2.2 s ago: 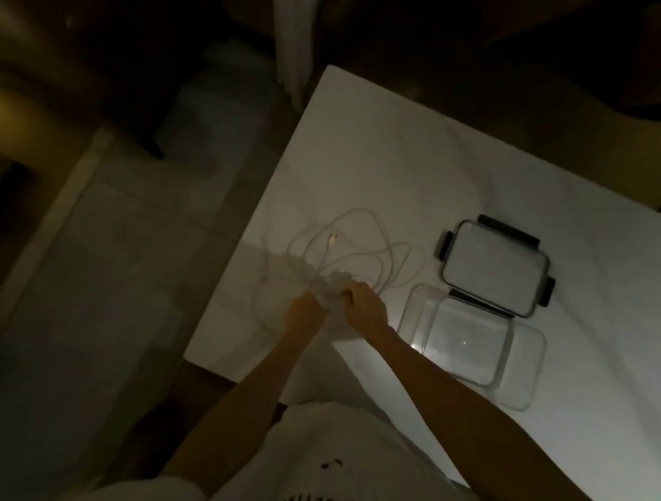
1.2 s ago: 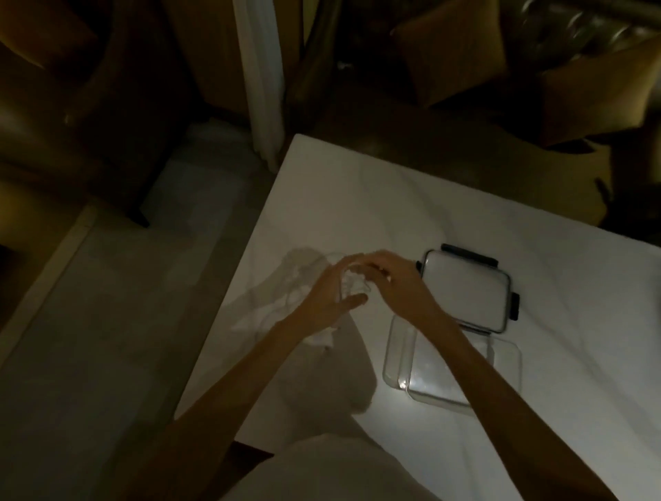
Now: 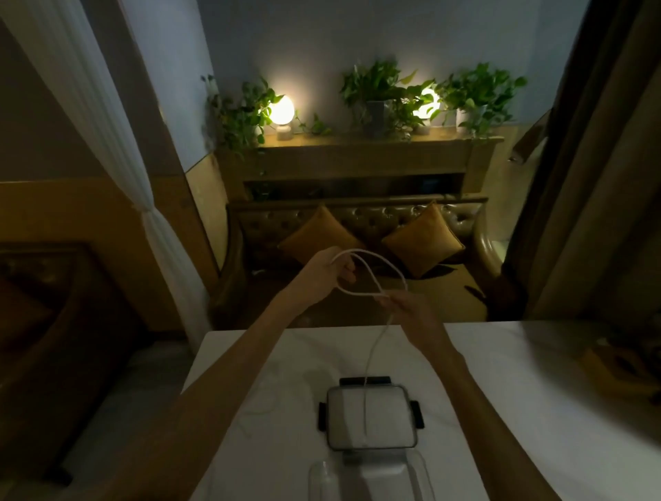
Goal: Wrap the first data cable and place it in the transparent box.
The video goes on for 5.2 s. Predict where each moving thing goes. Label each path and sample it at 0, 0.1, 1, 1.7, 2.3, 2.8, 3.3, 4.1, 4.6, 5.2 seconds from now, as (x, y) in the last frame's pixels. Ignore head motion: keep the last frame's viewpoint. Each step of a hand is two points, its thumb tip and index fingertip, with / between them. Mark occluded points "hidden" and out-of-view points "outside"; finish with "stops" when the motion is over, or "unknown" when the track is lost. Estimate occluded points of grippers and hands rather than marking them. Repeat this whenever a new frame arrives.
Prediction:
white USB data cable: (372, 289) (389, 280) (561, 361) (613, 238) (634, 281) outside (618, 255) (637, 296) (639, 275) (644, 289)
left hand: (346, 260)/(356, 266) (366, 270)/(373, 263) (554, 296)/(571, 319) (634, 185)/(660, 201) (641, 248)/outside (659, 249)/outside (577, 192)/(655, 214) (618, 232)/outside (603, 190)/outside (612, 221)/outside
right hand: (380, 303)/(374, 301) (412, 285)/(401, 282) (546, 346)/(532, 335) (586, 289)/(563, 297) outside/(655, 276) outside (595, 304)/(576, 322) outside (619, 279)/(595, 302) outside

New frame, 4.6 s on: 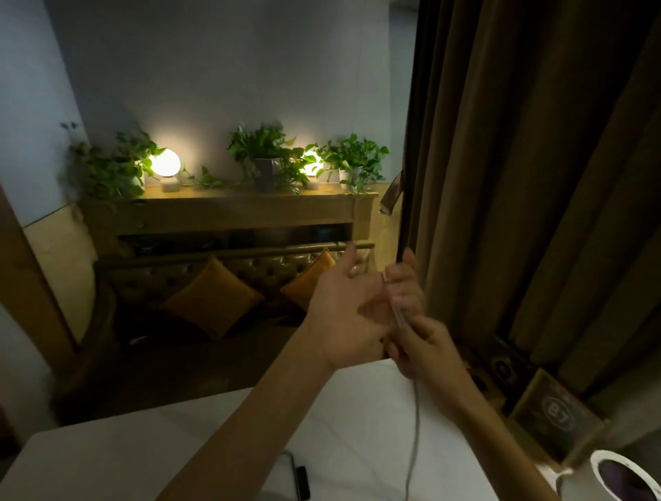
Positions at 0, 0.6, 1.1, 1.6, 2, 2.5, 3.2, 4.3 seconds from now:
white USB data cable: (397, 310) (407, 321) (374, 283) (389, 338) (390, 346) (387, 357) (391, 379) (384, 356)
left hand: (362, 238)/(420, 264) (383, 263)/(435, 297) (335, 230)/(400, 256) (370, 272)/(421, 328) (372, 285)/(423, 327) (375, 296)/(415, 338) (380, 314)/(420, 370) (413, 349)/(405, 370)
right hand: (387, 315)/(377, 338) (426, 291)/(416, 291) (378, 323)/(366, 347) (389, 277)/(379, 276) (397, 279)/(389, 277) (372, 318)/(363, 319) (395, 334)/(388, 334) (406, 354)/(393, 365)

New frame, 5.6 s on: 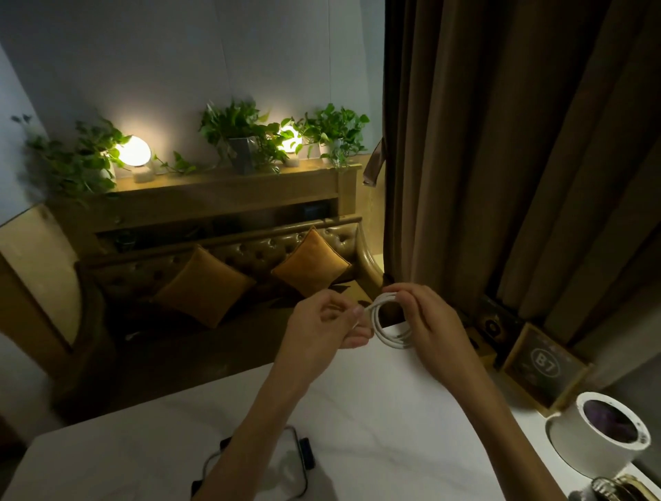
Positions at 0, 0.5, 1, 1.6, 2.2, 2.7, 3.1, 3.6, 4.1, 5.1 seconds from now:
white USB data cable: (389, 320) (376, 323) (378, 328) (371, 326) (373, 318) (346, 324) (340, 337) (348, 328) (340, 344) (340, 350)
left hand: (361, 310)/(360, 307) (359, 314)/(361, 313) (362, 317)/(365, 304) (367, 327)/(366, 307) (349, 345)/(347, 320) (342, 337)/(343, 323) (358, 326)/(345, 323) (362, 351)/(345, 301) (320, 314)/(334, 325) (326, 324)/(344, 342)
right hand: (402, 296)/(384, 293) (389, 294)/(370, 300) (385, 303)/(374, 299) (370, 316)/(369, 297) (381, 292)/(372, 284) (357, 306)/(345, 298) (351, 317)/(335, 309) (363, 311)/(348, 307) (346, 337)/(332, 316) (341, 360)/(332, 312)

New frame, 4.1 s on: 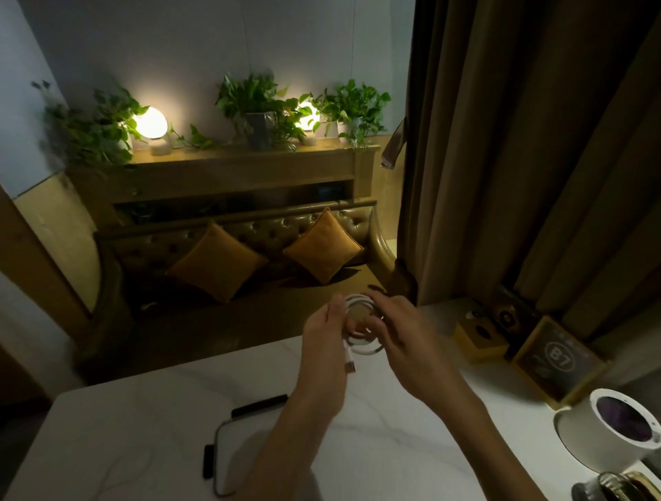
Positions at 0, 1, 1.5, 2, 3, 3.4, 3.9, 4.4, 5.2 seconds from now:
white USB data cable: (360, 324) (361, 330) (361, 322) (360, 324) (360, 327) (355, 329) (342, 316) (327, 317) (235, 417)
left hand: (340, 293)/(355, 304) (346, 303)/(365, 322) (341, 299)/(359, 304) (340, 302)/(356, 306) (339, 296)/(344, 309) (332, 294)/(342, 296) (318, 292)/(331, 284) (298, 298)/(304, 291) (246, 419)/(266, 415)
right hand: (367, 318)/(354, 295) (361, 340)/(356, 291) (394, 300)/(378, 297) (382, 299)/(369, 293) (375, 315)/(359, 311) (362, 319)/(352, 310) (337, 325)/(338, 306) (350, 335)/(344, 314) (244, 436)/(221, 427)

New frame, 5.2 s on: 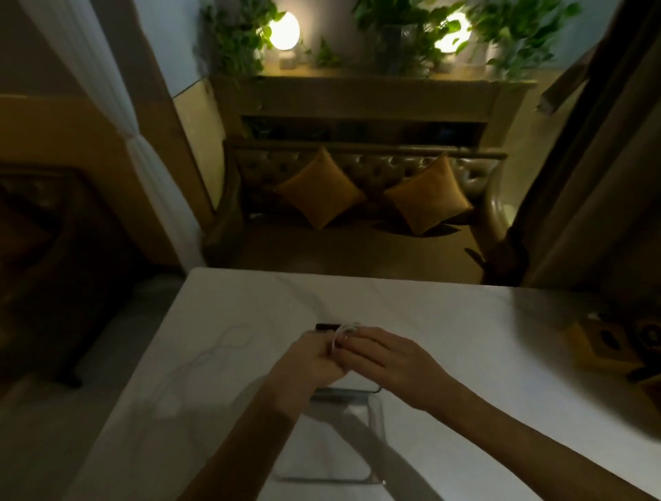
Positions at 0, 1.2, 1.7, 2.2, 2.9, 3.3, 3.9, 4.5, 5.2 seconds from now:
white USB data cable: (346, 337) (297, 421) stops
left hand: (353, 341)/(373, 345) (285, 426)/(289, 417) (284, 416)/(288, 409) (287, 420)/(287, 417) (279, 427)/(284, 413) (279, 428)/(282, 433) (282, 429)/(283, 431) (280, 439)/(281, 432) (198, 464)/(190, 463)
right hand: (353, 355)/(335, 341) (302, 415)/(301, 414) (302, 408)/(312, 405) (305, 432)/(302, 431) (293, 447)/(293, 435) (291, 439)/(290, 435) (282, 440)/(282, 444) (286, 438)/(283, 438) (260, 427)/(251, 433)

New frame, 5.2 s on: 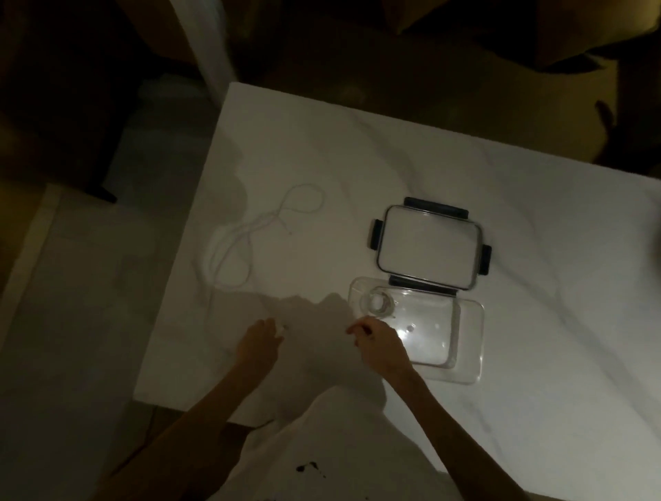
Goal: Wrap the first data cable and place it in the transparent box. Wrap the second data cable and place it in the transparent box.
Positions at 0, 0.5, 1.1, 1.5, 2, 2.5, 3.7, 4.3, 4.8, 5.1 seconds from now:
thin white data cable: (246, 238) (240, 251) (283, 198) (497, 5) hidden hidden hidden hidden hidden hidden
left hand: (280, 336)/(270, 331) (256, 348)/(264, 335) (246, 236)/(267, 247) unknown
right hand: (358, 327)/(347, 330) (277, 341)/(273, 337) (249, 278)/(232, 258) unknown

